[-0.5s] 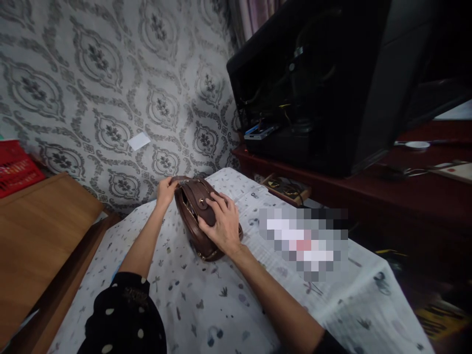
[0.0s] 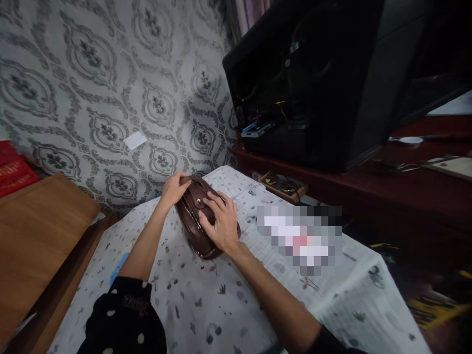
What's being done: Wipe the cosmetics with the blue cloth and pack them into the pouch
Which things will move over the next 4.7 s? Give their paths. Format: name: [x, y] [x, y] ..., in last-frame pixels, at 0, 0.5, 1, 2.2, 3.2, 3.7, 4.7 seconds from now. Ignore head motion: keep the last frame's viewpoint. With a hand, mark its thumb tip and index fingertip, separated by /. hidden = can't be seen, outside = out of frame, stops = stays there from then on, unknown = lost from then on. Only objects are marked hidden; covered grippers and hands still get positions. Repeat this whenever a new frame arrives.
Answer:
left hand: [190, 181]/[189, 181] [198, 174]/[194, 181] [200, 178]/[200, 179] [179, 186]/[178, 189] [199, 177]/[199, 182] [203, 185]/[204, 188] [182, 197]/[183, 202]
right hand: [201, 211]/[200, 201] [203, 211]/[200, 201] [203, 210]/[200, 200] [189, 223]/[197, 204] [203, 215]/[203, 208] [200, 215]/[205, 199] [196, 218]/[209, 198]

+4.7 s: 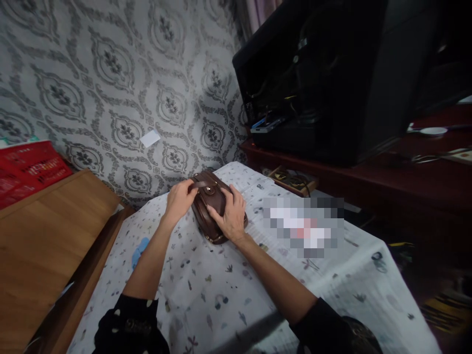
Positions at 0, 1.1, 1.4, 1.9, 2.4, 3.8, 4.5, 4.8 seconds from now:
left hand: [195, 187]/[196, 191] [217, 219]/[226, 211] [218, 218]/[226, 211] [218, 218]/[225, 211] [220, 218]/[226, 210] [212, 219]/[217, 210] [197, 193]/[200, 190] [189, 187]/[195, 189]
right hand: [208, 205]/[220, 188] [218, 175]/[216, 181] [219, 174]/[219, 183] [219, 186]/[220, 184] [224, 193]/[225, 187] [221, 210]/[227, 205] [213, 213]/[227, 204] [213, 212]/[227, 204]

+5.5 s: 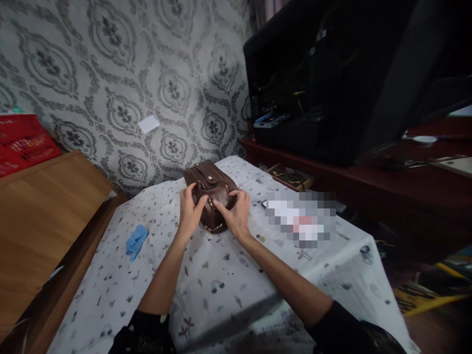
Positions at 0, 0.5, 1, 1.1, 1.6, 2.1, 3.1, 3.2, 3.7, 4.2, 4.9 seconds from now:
left hand: [204, 196]/[197, 184] [203, 196]/[197, 182] [196, 181]/[200, 184] [197, 180]/[200, 188] [205, 193]/[210, 197] [211, 205]/[215, 201] [222, 192]/[224, 178] [222, 192]/[224, 178] [220, 192]/[223, 178] [221, 193]/[223, 179] [230, 195]/[233, 190]
right hand: [215, 199]/[229, 195] [215, 197]/[229, 195] [216, 199]/[229, 196] [216, 199]/[229, 196] [217, 197]/[230, 195] [216, 201]/[229, 195] [236, 195]/[232, 190] [237, 196]/[232, 190] [230, 181]/[221, 181] [235, 180]/[231, 189] [225, 201]/[238, 187]

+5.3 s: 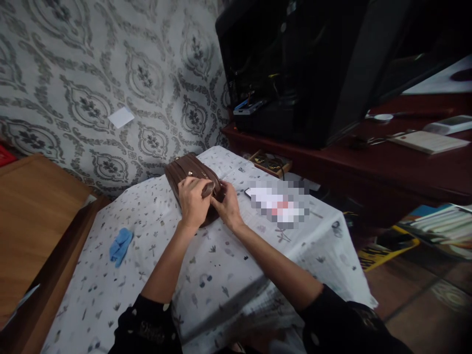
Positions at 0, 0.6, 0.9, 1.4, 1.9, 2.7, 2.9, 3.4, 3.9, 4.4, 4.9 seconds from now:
left hand: [210, 184]/[213, 185] [184, 184]/[185, 186] [186, 186]/[185, 191] [186, 199]/[179, 184] [185, 197]/[181, 183] [185, 191]/[188, 195] [185, 196]/[190, 193] [187, 194]/[190, 193] [186, 185]/[185, 190] stops
right hand: [206, 194]/[218, 181] [201, 197]/[217, 181] [198, 201]/[215, 180] [197, 200]/[215, 181] [197, 199]/[215, 181] [198, 198]/[216, 181] [198, 198]/[216, 181] [198, 199]/[215, 182] [192, 195]/[217, 175] [194, 195]/[216, 175] [193, 191]/[215, 173]

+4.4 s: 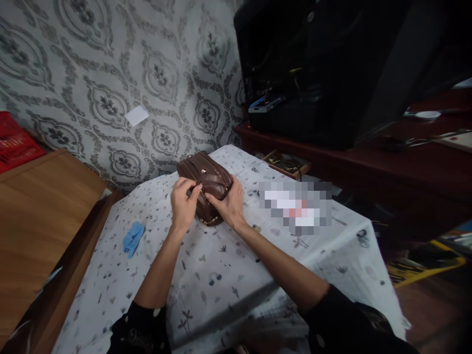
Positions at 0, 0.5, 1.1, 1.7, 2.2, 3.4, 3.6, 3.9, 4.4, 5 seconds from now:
left hand: [199, 183]/[199, 190] [198, 184]/[199, 190] [198, 193]/[200, 181] [197, 185]/[199, 190] [199, 192]/[202, 193] [203, 199]/[204, 197] [217, 211]/[217, 214] [227, 217]/[232, 200] [223, 212]/[228, 199] [227, 215]/[231, 201]
right hand: [206, 193]/[229, 174] [206, 189]/[228, 172] [208, 189]/[228, 173] [208, 190]/[228, 173] [209, 195]/[228, 172] [209, 198]/[227, 171] [214, 192]/[226, 171] [225, 183]/[228, 176] [229, 182]/[226, 187] [227, 180]/[223, 190]

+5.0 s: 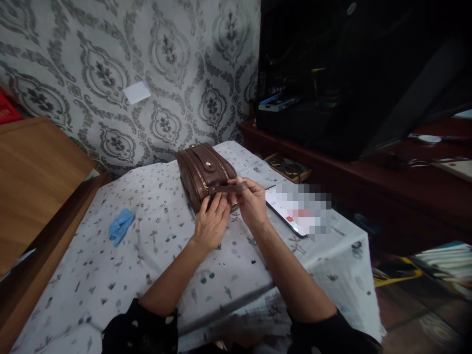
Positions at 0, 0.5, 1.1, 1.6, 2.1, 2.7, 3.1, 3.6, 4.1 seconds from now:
left hand: [226, 212]/[231, 198] [225, 212]/[231, 199] [213, 222]/[221, 210] [215, 222]/[220, 211] [215, 223]/[220, 213] [214, 224]/[219, 217] [215, 224]/[219, 217] stops
right hand: [237, 176]/[229, 186] [228, 183]/[233, 181] [206, 197]/[203, 189] [209, 194]/[210, 189] [213, 201]/[211, 195] [216, 204]/[212, 200] [215, 191]/[212, 188] [213, 186]/[215, 182] [211, 191]/[212, 186]

